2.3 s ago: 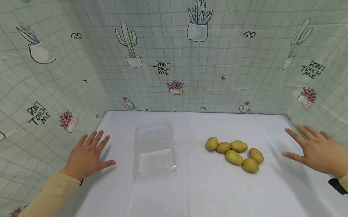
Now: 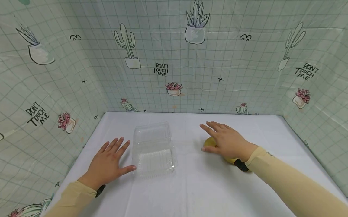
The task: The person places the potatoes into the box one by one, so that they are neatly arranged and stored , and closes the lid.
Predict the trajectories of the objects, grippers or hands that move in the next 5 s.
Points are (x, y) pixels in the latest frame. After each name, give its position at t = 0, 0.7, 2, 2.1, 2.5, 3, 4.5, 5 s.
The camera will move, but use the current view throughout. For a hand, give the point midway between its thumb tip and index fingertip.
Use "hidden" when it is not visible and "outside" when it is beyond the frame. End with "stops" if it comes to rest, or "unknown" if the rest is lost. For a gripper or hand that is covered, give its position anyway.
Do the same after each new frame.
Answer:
clear plastic clamshell box: (154, 151) (154, 151) (154, 151) (154, 151) (156, 151) (160, 151) (179, 153) (185, 154)
right hand: (202, 136) (180, 145) (172, 153) (172, 153) (175, 153) (179, 153) (199, 158) (205, 160)

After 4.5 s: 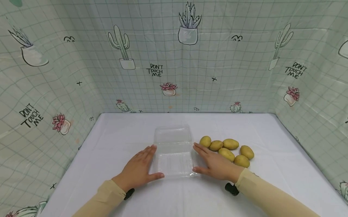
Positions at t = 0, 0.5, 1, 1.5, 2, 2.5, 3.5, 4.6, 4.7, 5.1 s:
right hand: (194, 156) (200, 158) (200, 157) (200, 157) (201, 157) (206, 154) (242, 157) (240, 163) stops

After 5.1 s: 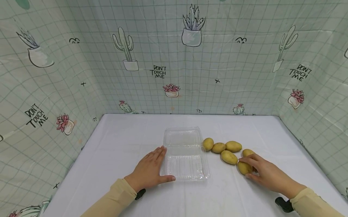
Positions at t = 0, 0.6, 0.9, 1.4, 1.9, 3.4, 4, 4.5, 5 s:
round yellow potato: (245, 168) (244, 168) (244, 168) (244, 168) (246, 169) (212, 153) (192, 156) (179, 168) (179, 169)
right hand: (242, 167) (241, 168) (242, 168) (241, 169) (243, 169) (211, 154) (191, 156) (185, 158) (180, 166)

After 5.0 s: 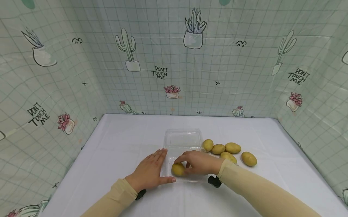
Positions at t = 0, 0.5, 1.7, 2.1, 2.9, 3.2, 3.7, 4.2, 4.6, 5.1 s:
round yellow potato: (179, 169) (177, 170) (174, 161) stops
right hand: (180, 167) (177, 168) (176, 159) (176, 158) (179, 156) (193, 150) (224, 151) (231, 159) stops

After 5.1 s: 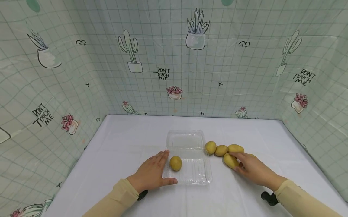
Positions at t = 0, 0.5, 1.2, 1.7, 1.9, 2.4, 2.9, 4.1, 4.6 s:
oblong yellow potato: (231, 161) (230, 163) (229, 165) (229, 165) (229, 165) (229, 165) (228, 165) (228, 164) (223, 157)
right hand: (232, 160) (230, 161) (228, 163) (227, 163) (227, 164) (226, 164) (226, 164) (226, 163) (221, 156)

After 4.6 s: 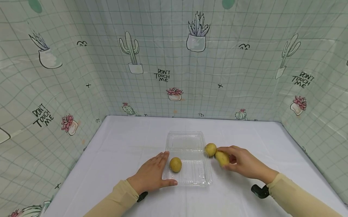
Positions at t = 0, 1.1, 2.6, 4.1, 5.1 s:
oblong yellow potato: (223, 159) (195, 161) (188, 168) stops
right hand: (221, 157) (193, 161) (188, 166) (187, 166) (193, 162)

